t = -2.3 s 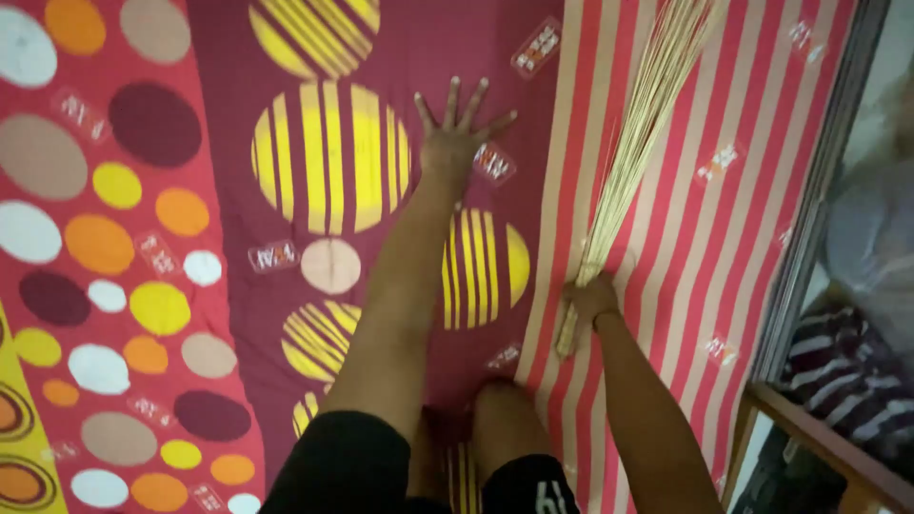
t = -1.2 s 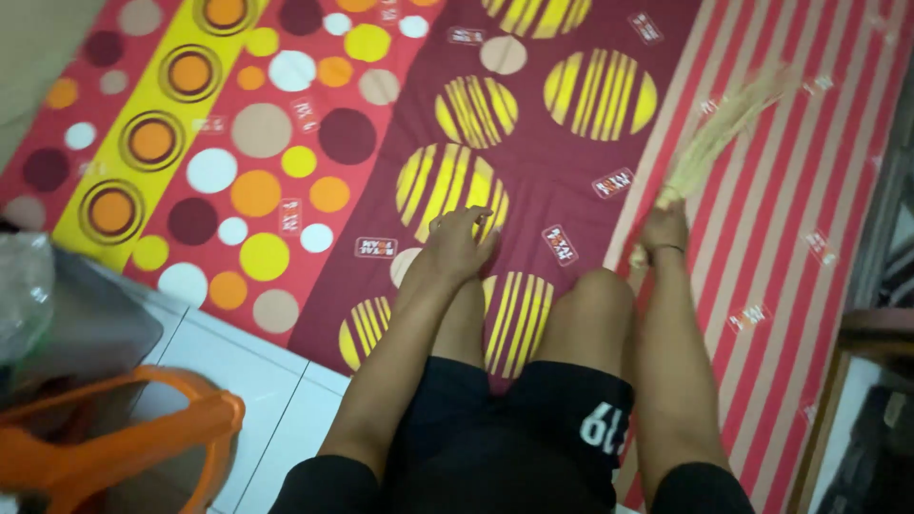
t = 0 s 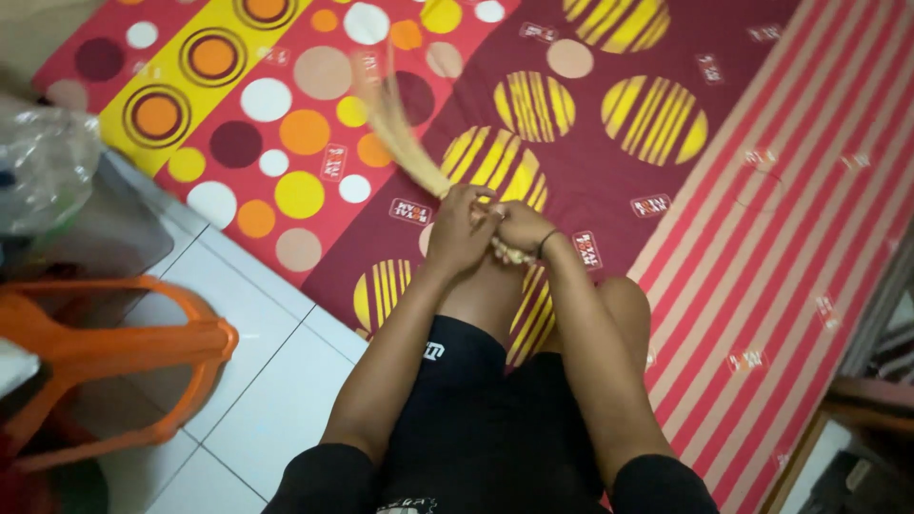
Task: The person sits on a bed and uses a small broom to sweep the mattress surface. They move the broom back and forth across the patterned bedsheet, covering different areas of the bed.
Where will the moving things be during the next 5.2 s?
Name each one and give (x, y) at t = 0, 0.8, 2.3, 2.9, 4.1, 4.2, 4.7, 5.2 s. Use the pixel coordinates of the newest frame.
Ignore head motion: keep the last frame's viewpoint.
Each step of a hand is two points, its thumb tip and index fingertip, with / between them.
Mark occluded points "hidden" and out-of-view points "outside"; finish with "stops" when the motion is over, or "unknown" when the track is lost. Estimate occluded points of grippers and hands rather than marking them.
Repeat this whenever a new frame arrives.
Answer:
small straw stick broom: (418, 164) (391, 157) (680, 82) (308, 71) (621, 28) (676, 39) outside outside
left hand: (498, 217)/(494, 196) (429, 289)/(411, 247) (424, 167)/(410, 154) (444, 191)/(404, 158) (451, 130)/(422, 108) (460, 104)/(432, 76) (432, 80)/(427, 70) (453, 42)/outside
right hand: (492, 224)/(479, 225) (467, 225)/(456, 212) (671, 164)/(683, 148) (385, 126)/(373, 116) (605, 137)/(610, 139) (651, 125)/(656, 129) (429, 58)/(427, 52) (701, 87)/(703, 81)

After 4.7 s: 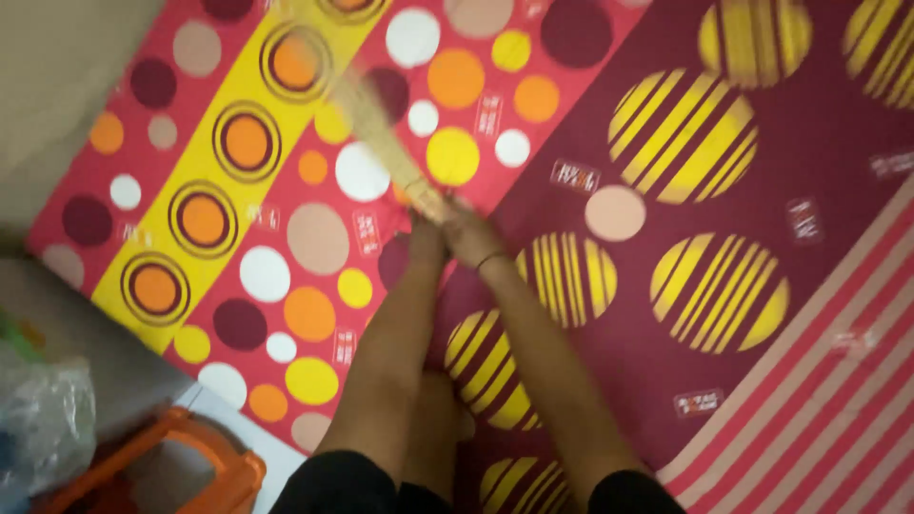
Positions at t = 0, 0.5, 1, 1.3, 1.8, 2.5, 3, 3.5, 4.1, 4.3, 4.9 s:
small straw stick broom: (380, 140) (869, 138) (399, 91) (659, 7) (414, 39) outside (536, 82) (875, 399) outside outside outside
left hand: (450, 234)/(444, 217) (473, 191)/(462, 122) (459, 171)/(457, 141) (469, 199)/(463, 123) (476, 199)/(464, 132) (472, 198)/(466, 124) (482, 203)/(462, 129) (579, 376)/(566, 341) outside outside outside
right hand: (445, 218)/(444, 201) (790, 260)/(794, 253) (487, 176)/(486, 179) (629, 157)/(633, 152) (469, 127)/(467, 112) (553, 115)/(558, 116) (569, 186)/(577, 182) (801, 475)/(817, 462) outside outside outside

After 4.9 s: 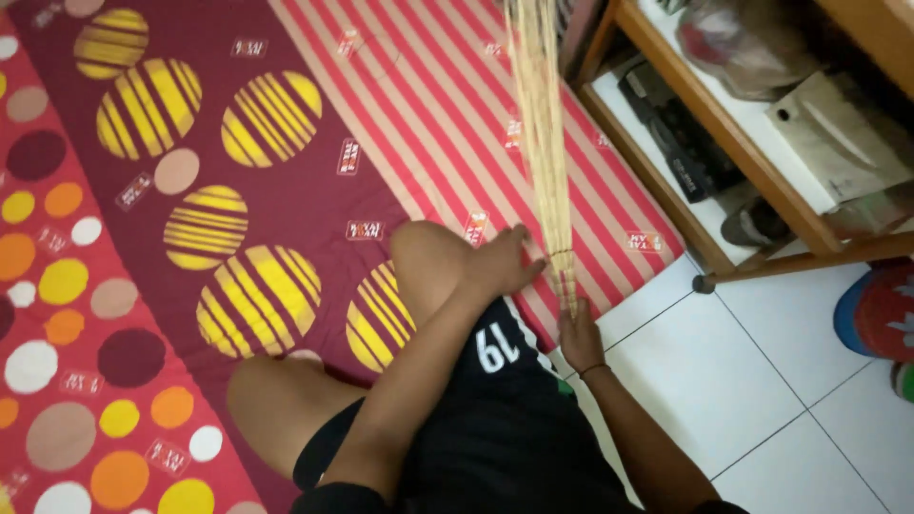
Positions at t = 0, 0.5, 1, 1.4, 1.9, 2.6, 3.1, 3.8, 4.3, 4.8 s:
small straw stick broom: (550, 186) (575, 176) (548, 176) (547, 137) (520, 141) (505, 189) (490, 193) (540, 123) (582, 181) (615, 249)
left hand: (540, 265)/(523, 240) (534, 280)/(524, 263) (527, 275)/(521, 267) (521, 265)/(520, 260) (526, 263)/(519, 262) (528, 270)/(520, 264) (529, 269)/(522, 264) (526, 268)/(520, 263) (529, 269)/(519, 269) (534, 265)/(519, 267)
right hand: (565, 304)/(565, 306) (572, 303)/(576, 308) (561, 305)/(567, 309) (554, 272)/(556, 281) (544, 276)/(545, 278) (530, 284)/(544, 288) (521, 290)/(536, 298) (554, 247)/(564, 258) (599, 305)/(598, 319) (619, 347)/(614, 370)

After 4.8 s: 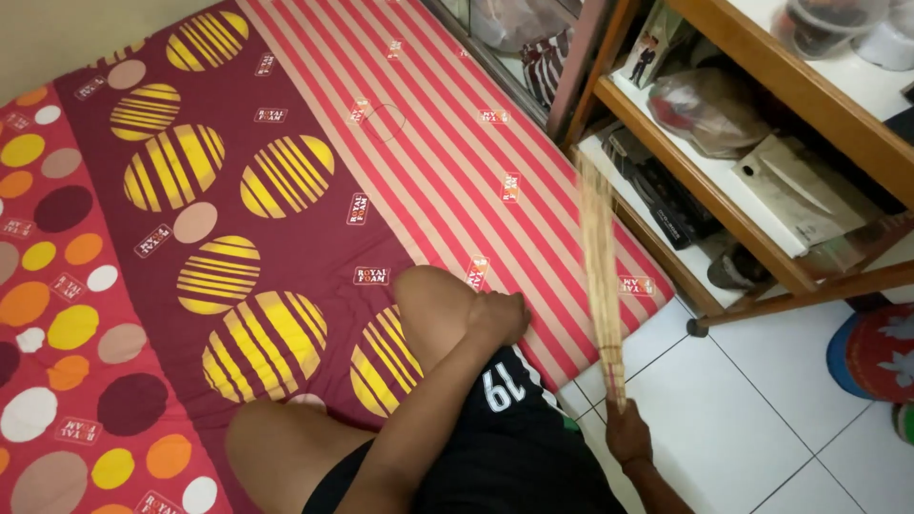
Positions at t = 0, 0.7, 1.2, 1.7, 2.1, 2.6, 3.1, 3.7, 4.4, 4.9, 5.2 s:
small straw stick broom: (603, 293) (527, 232) (483, 217) (449, 214) (486, 202) (478, 175) (424, 182) (385, 149) (393, 107) (432, 85) (431, 87)
left hand: (528, 309)/(513, 312) (522, 315)/(513, 300) (465, 267)/(460, 265) (462, 271)/(456, 264) (468, 276)/(465, 271) (467, 279)/(466, 272) (465, 277)/(465, 268) (429, 255)/(421, 251) (398, 274)/(401, 251) (406, 259)/(396, 225) (410, 262)/(398, 227)
right hand: (613, 388)/(611, 413) (541, 331)/(548, 337) (511, 304)/(517, 314) (499, 296)/(509, 299) (509, 283)/(517, 299) (491, 252)/(500, 264) (465, 266)/(480, 269) (444, 218)/(458, 217) (435, 185)/(437, 164) (462, 173)/(465, 151) (463, 167)/(466, 148)

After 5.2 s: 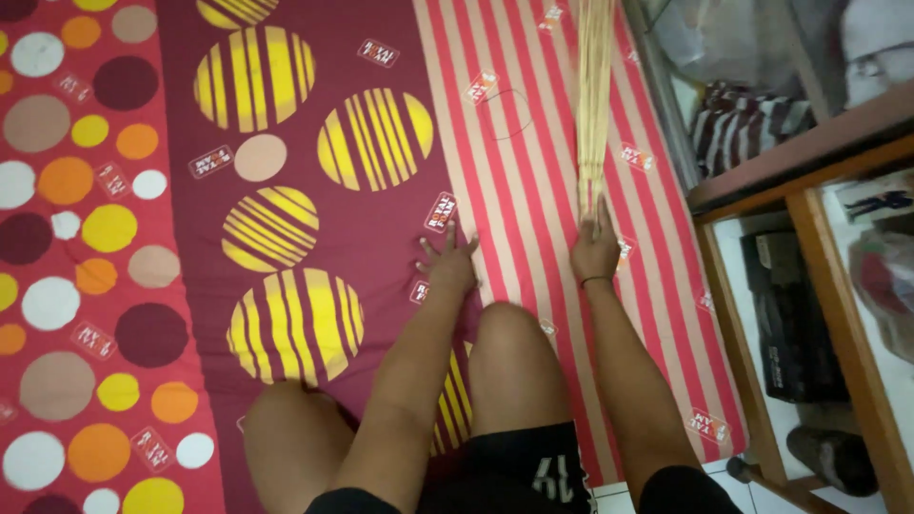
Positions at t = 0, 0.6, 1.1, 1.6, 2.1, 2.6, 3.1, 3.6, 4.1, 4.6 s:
small straw stick broom: (591, 107) (488, 80) (467, 48) (510, 32) (574, 12) (511, 18) (446, 15) outside (570, 23) (487, 127)
left hand: (475, 284)/(476, 238) (476, 282)/(475, 237) (473, 281)/(475, 236) (469, 273)/(474, 236) (473, 276)/(475, 234) (475, 279)/(475, 235) (464, 259)/(476, 235) (469, 264)/(481, 233) (474, 250)/(483, 235) (466, 285)/(458, 253)
right hand: (584, 219)/(597, 195) (510, 187)/(514, 156) (483, 139)/(492, 106) (520, 123)/(523, 97) (574, 121)/(582, 101) (532, 118)/(538, 95) (481, 95)/(481, 73) (515, 65)/(523, 40) (565, 112)/(578, 92) (508, 208)/(523, 185)

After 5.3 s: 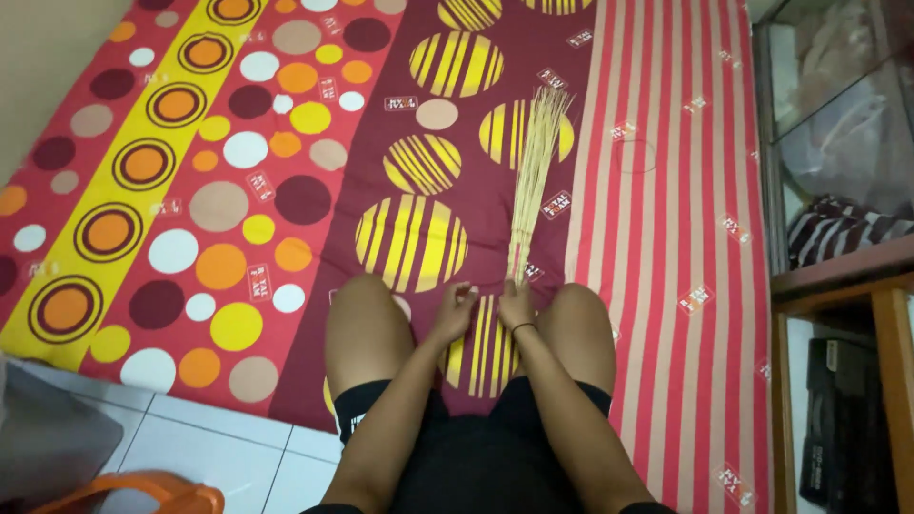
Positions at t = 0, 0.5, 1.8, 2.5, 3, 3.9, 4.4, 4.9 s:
small straw stick broom: (531, 193) (421, 237) (552, 276) (483, 232) (520, 226) (524, 230) (459, 214) (508, 196)
left hand: (474, 288)/(469, 283) (420, 318)/(413, 307) (469, 320)/(460, 312) (475, 318)/(473, 307) (480, 326)/(478, 316) (491, 326)/(489, 315) (476, 315)/(470, 301) (467, 304)/(468, 299)
right hand: (507, 279)/(509, 284) (447, 336)/(460, 334) (482, 366)/(500, 361) (476, 340)/(497, 332) (480, 331)/(499, 325) (479, 320)/(495, 321) (470, 320)/(477, 307) (468, 283)/(488, 289)

